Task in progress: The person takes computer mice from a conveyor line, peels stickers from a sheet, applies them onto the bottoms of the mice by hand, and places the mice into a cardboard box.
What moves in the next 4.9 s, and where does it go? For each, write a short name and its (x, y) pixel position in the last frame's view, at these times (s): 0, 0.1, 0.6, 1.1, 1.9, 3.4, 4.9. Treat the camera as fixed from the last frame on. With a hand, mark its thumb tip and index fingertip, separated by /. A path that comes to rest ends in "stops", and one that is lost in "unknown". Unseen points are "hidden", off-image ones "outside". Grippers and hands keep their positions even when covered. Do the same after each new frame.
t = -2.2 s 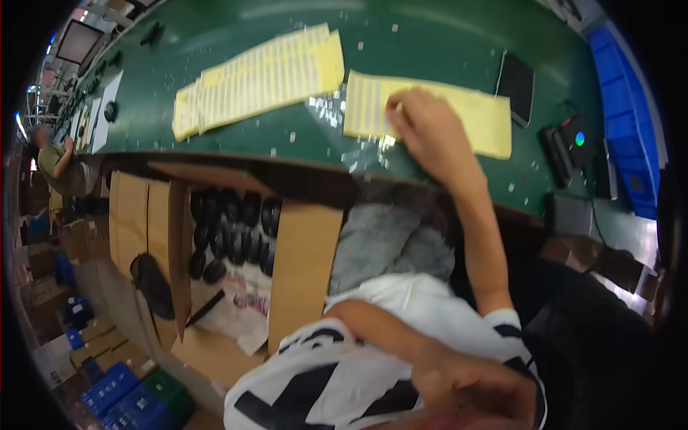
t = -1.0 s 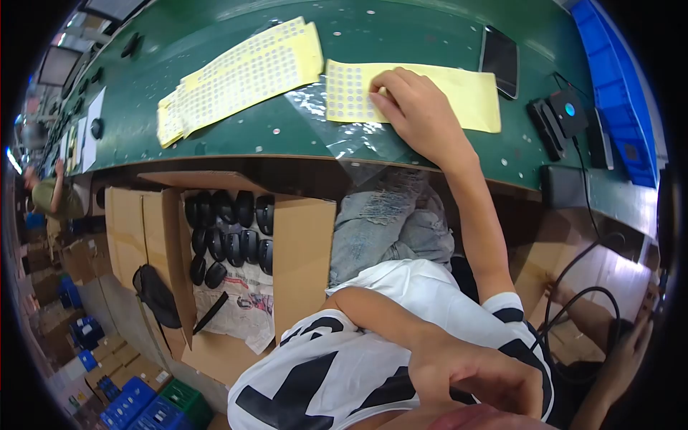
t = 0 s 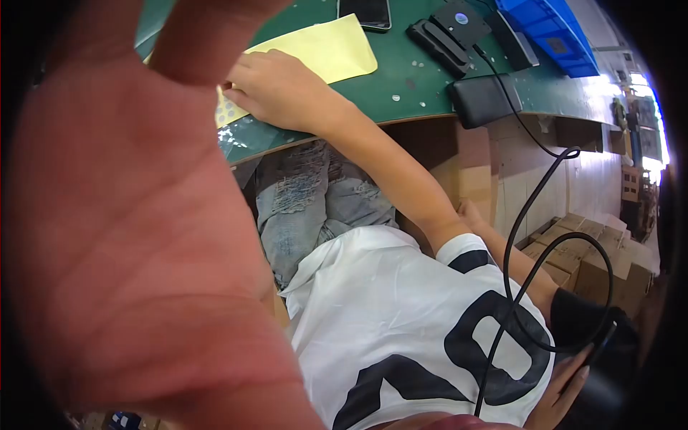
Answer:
left hand: (210, 194)/(86, 57) (190, 146)/(91, 34) unknown
right hand: (230, 91)/(235, 84) (228, 91)/(233, 82) (231, 92)/(235, 87) (228, 91)/(231, 85) (235, 104)/(234, 87) (510, 40)/(541, 34) (459, 22)/(469, 12)

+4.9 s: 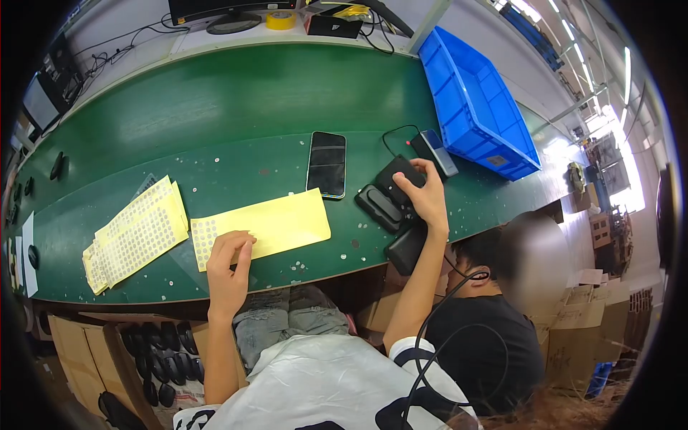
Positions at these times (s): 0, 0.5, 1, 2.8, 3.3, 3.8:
square black device with round sticker: (400, 176) (414, 154) (401, 168) (383, 272) stops
large black power bank: (405, 248) (405, 248) (405, 248) (421, 237) (419, 232) (399, 247)
right hand: (399, 179)/(411, 164) (407, 166)/(420, 141) (394, 178)/(409, 155) (456, 259)/(446, 246) (442, 254)/(440, 246) (399, 265)/(419, 269)

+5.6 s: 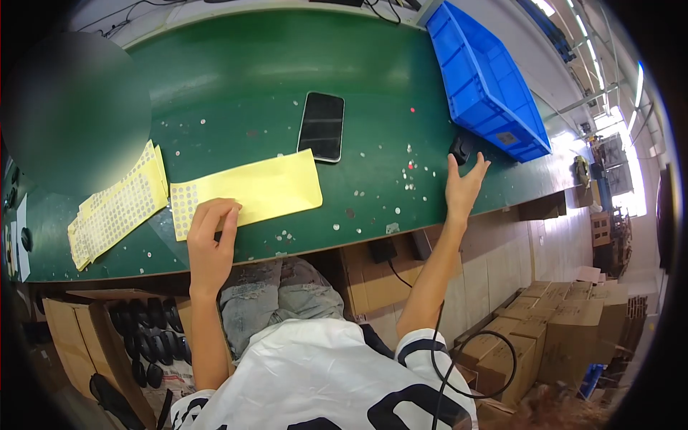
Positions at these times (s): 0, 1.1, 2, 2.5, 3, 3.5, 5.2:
large black power bank: (421, 244) (423, 241) (398, 246) (392, 248) stops
left hand: (235, 217)/(236, 211) (227, 280)/(234, 272) (229, 296)/(237, 292) (231, 294)/(240, 292) (235, 292)/(242, 291) (262, 297)/(263, 298) (271, 282)/(271, 285)
right hand: (456, 158)/(476, 157) (411, 247)/(426, 235) (384, 253)/(397, 249) (379, 255)/(394, 247) (378, 255)/(395, 247) (375, 255)/(393, 245) (372, 246)/(391, 240)

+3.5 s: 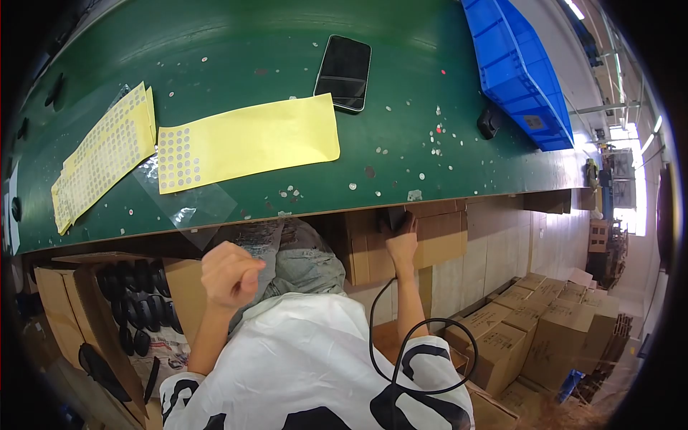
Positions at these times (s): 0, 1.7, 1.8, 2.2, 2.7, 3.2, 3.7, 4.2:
left hand: (259, 266)/(259, 266) (270, 247)/(269, 250) unknown

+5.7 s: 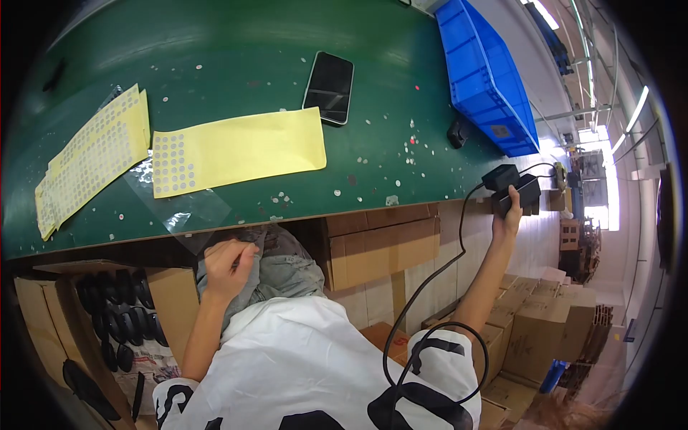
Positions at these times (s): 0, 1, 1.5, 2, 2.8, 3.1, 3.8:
square black device with round sticker: (500, 176) (475, 144) (474, 131) (474, 129) (504, 158) stops
large black power bank: (505, 200) (491, 171) (488, 166) stops
small glossy battery pack: (528, 189) (510, 157) (497, 150) hidden hidden hidden hidden
right hand: (511, 189)/(511, 185) (501, 152)/(492, 153) (485, 152)/(500, 161) (469, 133)/(488, 140) (495, 160)/(509, 159) stops

